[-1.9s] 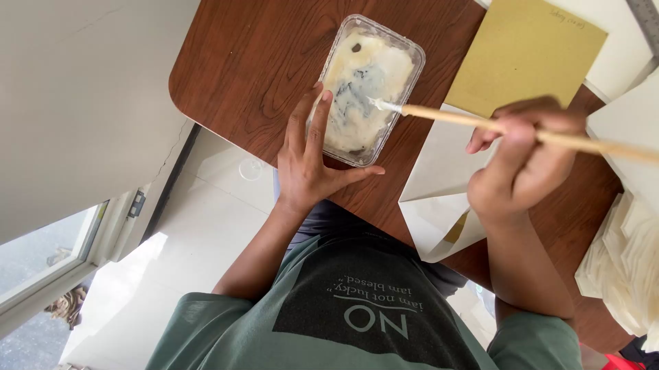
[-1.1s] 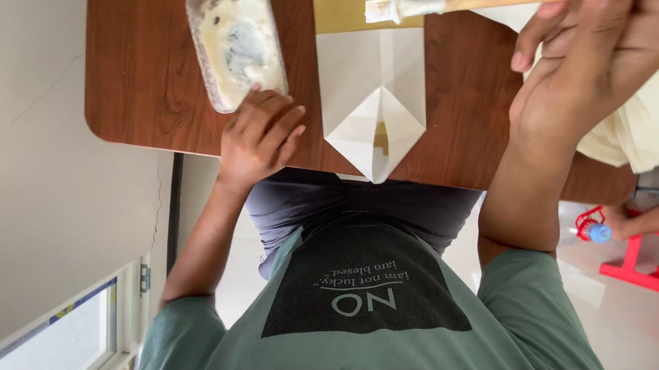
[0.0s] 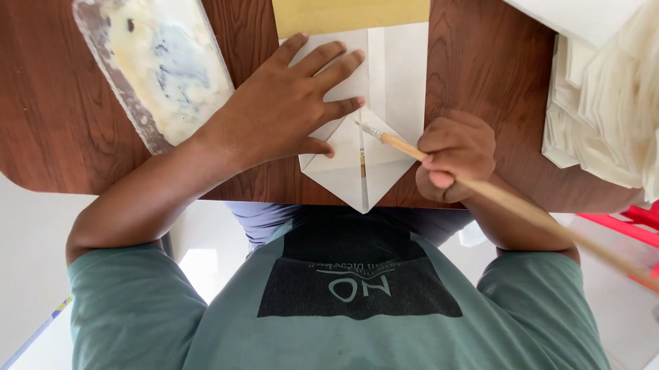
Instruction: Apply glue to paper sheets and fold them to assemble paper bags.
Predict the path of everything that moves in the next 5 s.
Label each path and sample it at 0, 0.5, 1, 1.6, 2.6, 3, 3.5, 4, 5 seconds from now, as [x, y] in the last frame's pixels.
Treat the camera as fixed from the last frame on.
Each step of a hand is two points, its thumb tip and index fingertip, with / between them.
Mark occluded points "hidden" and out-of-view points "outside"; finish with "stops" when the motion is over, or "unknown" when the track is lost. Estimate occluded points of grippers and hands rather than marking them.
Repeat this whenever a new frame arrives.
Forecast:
wooden glue brush: [505, 200] [443, 244] [489, 158] [492, 160] [500, 135] [500, 98] [506, 87] [511, 92] [510, 95]
left hand: [330, 153]/[361, 99] [330, 155]/[362, 99] [325, 156]/[362, 101] [324, 156]/[360, 101] [325, 154]/[364, 97] [323, 152]/[359, 85] stops
right hand: [440, 177]/[429, 163] [385, 209]/[393, 183] [428, 146]/[417, 135] [436, 156]/[419, 147] [471, 139]/[452, 138] [475, 97]/[458, 92] [493, 84]/[473, 83] [489, 97]/[466, 97] [463, 93]/[450, 89]

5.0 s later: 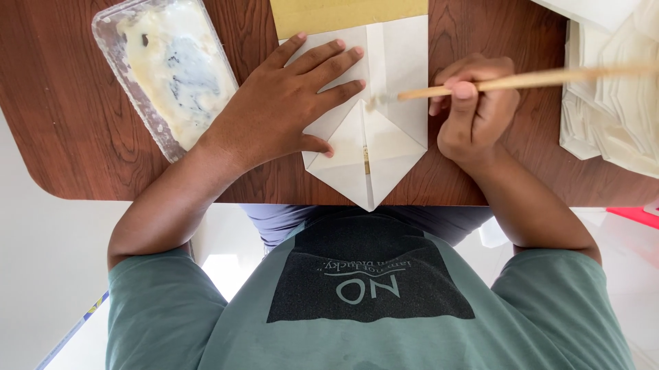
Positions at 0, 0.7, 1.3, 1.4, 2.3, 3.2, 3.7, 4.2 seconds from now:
wooden glue brush: [515, 82] [513, 102] [452, 226] [462, 234] [511, 160] [218, 135] [192, 98] [187, 106]
left hand: [324, 151]/[358, 83] [325, 153]/[359, 82] [324, 152]/[358, 82] [326, 152]/[358, 82] [338, 159]/[381, 89] [148, 160]/[140, 165] [134, 153]/[101, 144] [330, 148]/[324, 133]
right hand: [465, 83]/[452, 80] [463, 111]/[444, 107] [405, 198]/[410, 178] [410, 207]/[410, 182] [470, 160]/[478, 141] [288, 89]/[287, 81] [286, 43]/[286, 15] [387, 131]/[395, 122]

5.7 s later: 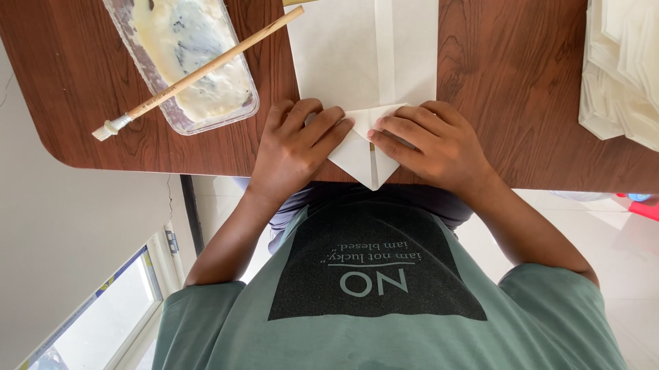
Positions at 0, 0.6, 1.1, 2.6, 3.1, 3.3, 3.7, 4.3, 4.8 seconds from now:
white paper bag with yellow card insert: [367, 77] [366, 77] [365, 83] [362, 115] [363, 120] [363, 124] [365, 125] [363, 109] [362, 113]
left hand: [332, 120]/[345, 125] [358, 163]/[360, 129] [378, 185]/[367, 130] [345, 182]/[343, 174] [341, 185]/[336, 182] [350, 195]/[337, 186] [349, 187]/[335, 183] [340, 162]/[363, 154] [329, 158]/[351, 143]
right hand: [381, 132]/[376, 135] [381, 153]/[369, 139] [369, 175]/[370, 136] [382, 170]/[382, 179] [376, 173]/[379, 180] [379, 174]/[388, 180] [380, 165]/[386, 164] [373, 146]/[384, 151] [383, 132]/[386, 135]

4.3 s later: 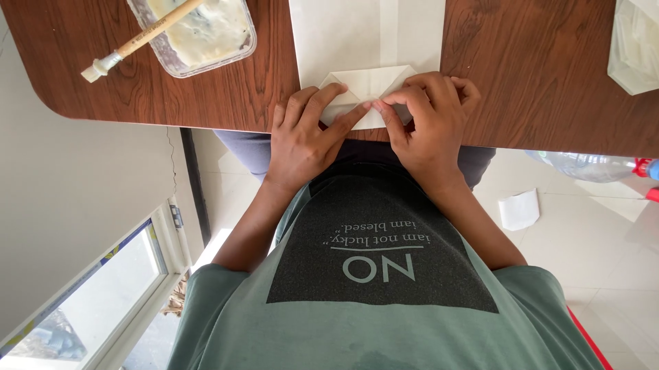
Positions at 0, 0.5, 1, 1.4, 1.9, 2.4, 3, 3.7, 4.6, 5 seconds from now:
wooden glue brush: [152, 32] [152, 32] [152, 32] [152, 32] [152, 32] [152, 32] [205, 21] [430, 129] outside [354, 28]
white paper bag with yellow card insert: [368, 57] [366, 62] [367, 71] [369, 69] [373, 47] [427, 53] outside outside stops
clear plastic glue tray: [196, 31] [196, 31] [196, 31] [196, 31] [196, 31] [196, 31] [196, 31] [196, 31] [196, 31] outside
left hand: [341, 114]/[365, 105] [330, 112]/[353, 92] [361, 142]/[351, 101] [348, 128]/[310, 75] [356, 120]/[330, 80] [342, 138]/[332, 116] outside/[193, 6] [389, 147]/[366, 87] [269, 87]/[121, 31] [272, 84]/outside
right hand: [377, 96]/[388, 101] [389, 82]/[391, 85] [364, 143]/[383, 102] [418, 97]/[444, 56] [422, 85]/[459, 51] [495, 118]/[503, 132] outside [348, 118]/[354, 99] outside [217, 4]/outside

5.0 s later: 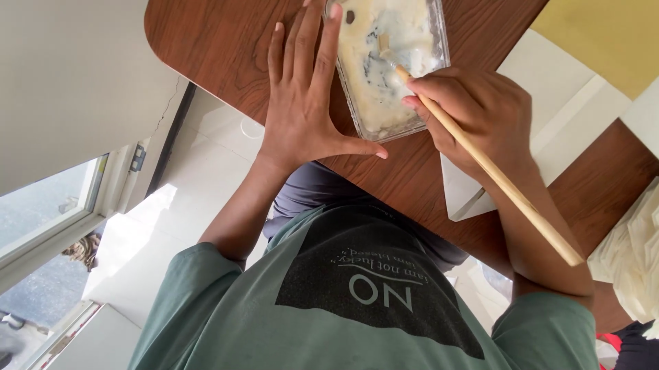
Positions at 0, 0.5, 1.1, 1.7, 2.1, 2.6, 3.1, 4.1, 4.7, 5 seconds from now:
wooden glue brush: [479, 156] [513, 109] [534, 64] [587, 225] [586, 347] [602, 328] [617, 309] [573, 347] [616, 293] [618, 306]
white paper bag with yellow card insert: [541, 118] [541, 118] [541, 118] [541, 118] [501, 182] [518, 172] [515, 172] [512, 175] [511, 183] [506, 177]
clear plastic glue tray: [389, 60] [389, 61] [390, 65] [383, 127] [408, 100] stops
left hand: [396, 160]/[333, 16] [394, 160]/[342, 19] [393, 156]/[331, 16] [378, 168]/[378, 150] [427, 192]/[458, 187] [430, 186]/[463, 183] [431, 184]/[466, 180] [435, 185]/[468, 181] [466, 197]/[479, 181] [463, 179]/[500, 171]
right hand: [407, 89]/[415, 86] [431, 83]/[436, 79] [519, 47]/[513, 58] [603, 266]/[609, 232] [530, 287]/[521, 263] [495, 242]/[492, 239] [506, 248]/[492, 237] [506, 252]/[499, 242] [551, 246]/[531, 237] [550, 248]/[536, 241]

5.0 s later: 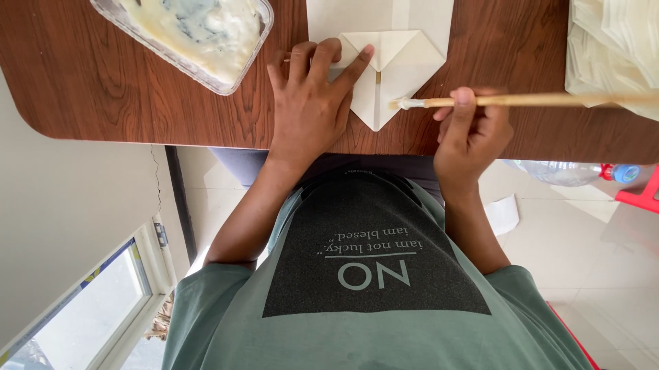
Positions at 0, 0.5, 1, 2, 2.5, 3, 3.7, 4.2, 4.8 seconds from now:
wooden glue brush: [525, 100] [511, 199] [509, 196] [514, 138] [513, 156] [509, 148] [516, 137] [544, 160] [388, 146]
white paper bag with yellow card insert: [381, 49] [378, 53] [378, 56] [377, 54] [378, 54] [377, 56] [377, 50] [381, 48] [378, 7]
left hand: [348, 79]/[368, 47] [346, 80]/[369, 44] [344, 81]/[369, 46] [329, 83]/[367, 44] [329, 79]/[363, 48] [330, 74]/[361, 48] [328, 75]/[363, 48] [343, 103]/[366, 83] [282, 135]/[288, 134]
right hand: [464, 91]/[454, 93] [430, 153]/[425, 143] [445, 137]/[442, 130] [432, 135]/[421, 127] [445, 133]/[426, 124] [437, 134]/[421, 125] [423, 125]/[415, 122] [467, 144]/[459, 138] [364, 146]/[354, 137]

